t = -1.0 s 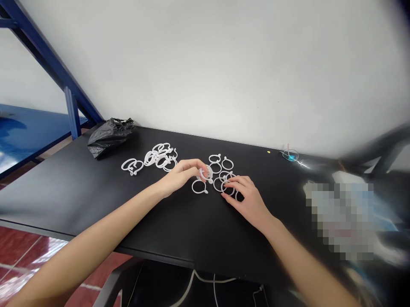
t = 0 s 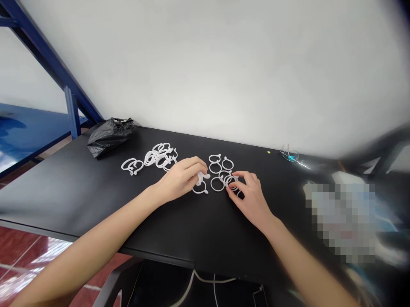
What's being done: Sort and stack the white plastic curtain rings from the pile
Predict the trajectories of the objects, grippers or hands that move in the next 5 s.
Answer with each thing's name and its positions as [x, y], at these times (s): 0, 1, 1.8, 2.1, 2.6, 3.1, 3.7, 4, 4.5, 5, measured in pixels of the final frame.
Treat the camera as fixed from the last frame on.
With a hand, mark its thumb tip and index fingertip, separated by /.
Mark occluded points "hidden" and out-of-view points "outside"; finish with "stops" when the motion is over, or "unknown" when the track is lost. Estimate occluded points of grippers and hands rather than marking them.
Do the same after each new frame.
bunch of white curtain rings: [202, 177] [188, 190] [197, 188] [194, 190] [197, 190] [199, 191] [203, 188] [203, 190] [217, 204] [213, 204]
small stack of white curtain rings: [232, 182] [232, 180] [233, 175] [239, 174] [245, 189] [245, 188] [238, 205] [237, 198] hidden hidden
left hand: [197, 172]/[206, 176] [203, 188]/[195, 185] [202, 181]/[196, 183] [208, 179]/[197, 182] [207, 181]/[208, 180] [200, 182]/[202, 182] [207, 180]/[213, 179] [208, 181]/[212, 182] [225, 205]/[228, 191] [220, 197]/[225, 193]
right hand: [230, 187]/[229, 190] [230, 184]/[231, 188] [234, 183]/[234, 185] [239, 179]/[240, 182] [246, 197]/[250, 202] [248, 194]/[251, 199] [238, 231]/[239, 215] [237, 208]/[241, 212] [224, 204]/[224, 207] [223, 200]/[221, 207]

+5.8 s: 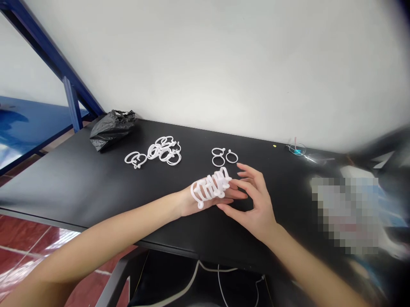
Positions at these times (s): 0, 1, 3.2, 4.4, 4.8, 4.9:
bunch of white curtain rings: [211, 188] [225, 198] [225, 200] [219, 195] [219, 198] [220, 201]
left hand: [227, 188]/[237, 190] [241, 201]/[243, 201] unknown
right hand: [221, 203]/[226, 185] [212, 218]/[211, 183] [209, 214]/[213, 181] [228, 201]/[225, 191] [224, 203]/[224, 201] [225, 199]/[223, 207]

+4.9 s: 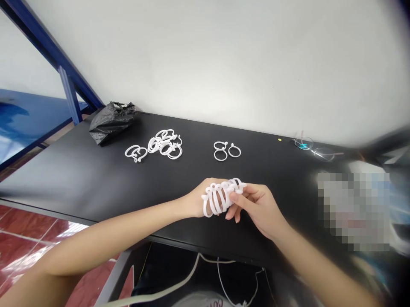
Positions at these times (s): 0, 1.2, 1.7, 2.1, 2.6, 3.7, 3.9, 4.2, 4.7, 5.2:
bunch of white curtain rings: [222, 196] [221, 198] [220, 200] [222, 195] [223, 192] [227, 192] [226, 191] [225, 193] [229, 189] [234, 184]
left hand: [236, 203]/[237, 198] [225, 202]/[232, 188] [225, 203]/[218, 198] [229, 201]/[224, 200] [223, 197]/[217, 193] [224, 198]/[224, 196] [219, 196]/[216, 197] [220, 200]/[215, 204] [229, 196]/[227, 197] [225, 191]/[227, 194]
right hand: [227, 194]/[226, 202] [234, 188]/[229, 203] [227, 202]/[234, 222] [226, 201]/[224, 206] [222, 199]/[226, 207] [227, 190]/[227, 204] [227, 190]/[227, 204] [230, 193]/[231, 208] [228, 192]/[226, 205] [224, 196]/[225, 201]

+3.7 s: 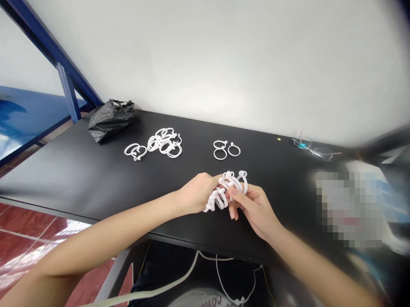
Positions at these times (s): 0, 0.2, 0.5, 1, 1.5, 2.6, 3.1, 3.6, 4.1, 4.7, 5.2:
bunch of white curtain rings: [227, 190] [226, 190] [225, 191] [229, 188] [234, 183] [241, 188] [247, 180] [239, 185] [244, 181] [248, 180] [251, 159]
left hand: [224, 196]/[224, 195] [219, 195]/[215, 195] [220, 199]/[214, 203] [229, 195]/[227, 195] [225, 190]/[227, 193] [224, 187]/[221, 196] [229, 183]/[231, 185] [222, 189]/[233, 172] [225, 180]/[214, 188] [225, 181]/[219, 192] [228, 210]/[225, 223]
right hand: [227, 189]/[226, 202] [227, 189]/[226, 203] [229, 192]/[230, 207] [228, 191]/[225, 203] [224, 194]/[225, 199] [228, 198]/[227, 208] [235, 185]/[231, 197] [218, 201]/[221, 195] [231, 187]/[233, 198] [236, 186]/[236, 199] [233, 161]/[233, 173]

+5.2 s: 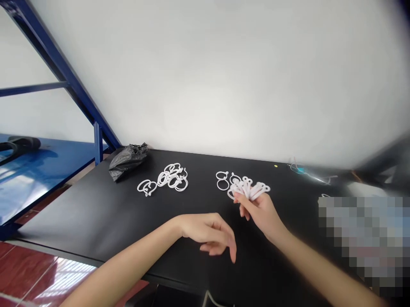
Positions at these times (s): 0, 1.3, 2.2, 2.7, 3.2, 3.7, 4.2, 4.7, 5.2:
bunch of white curtain rings: [248, 189] [172, 176] hidden hidden hidden hidden hidden hidden hidden
white curtain ring: [235, 180] [235, 180] [244, 192] [249, 184] [242, 196] [240, 196] [245, 193] [252, 200] [248, 198]
pair of white curtain rings: [222, 180] [222, 180] [223, 182] [226, 193] [230, 201] [231, 197] [235, 190] [245, 202] [242, 198]
left hand: [234, 244]/[233, 260] [234, 261]/[228, 269] [223, 184]/[223, 180] [227, 188]/[222, 184] [233, 189]/[232, 189] [235, 186]/[234, 186] [253, 206]/[252, 215] [258, 216]/[238, 228] [240, 198]/[244, 198]
right hand: [233, 192]/[235, 204] [172, 178]/[177, 183] [242, 194]/[243, 199] [250, 192]/[249, 194] [244, 199]/[242, 196] [244, 201]/[242, 198] [245, 196]/[244, 213] [246, 203]/[245, 200] [245, 207]/[247, 204]

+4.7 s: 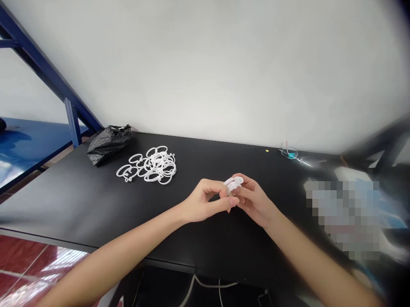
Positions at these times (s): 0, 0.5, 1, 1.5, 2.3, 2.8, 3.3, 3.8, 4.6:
white curtain ring: [236, 182] [234, 180] [229, 185] [228, 188] [228, 186] [223, 187] [222, 188] [220, 190] [240, 174]
pair of white curtain rings: [230, 184] [228, 181] [223, 187] [223, 190] [220, 189] [217, 190] [219, 190] [217, 193] [232, 174]
left hand: [240, 198]/[220, 211] [226, 181]/[230, 181] [218, 183]/[221, 186] [223, 185]/[234, 182] [218, 187]/[223, 187] [226, 184]/[229, 190] [223, 188]/[229, 195] [219, 189]/[213, 199] [178, 155]/[178, 152]
right hand: [230, 186]/[231, 182] [230, 189]/[232, 187] [228, 185]/[229, 195] [226, 184]/[223, 193] [226, 183]/[220, 196] [220, 187]/[217, 201] [221, 187]/[216, 205] [220, 189]/[218, 209] [232, 177]/[228, 187]

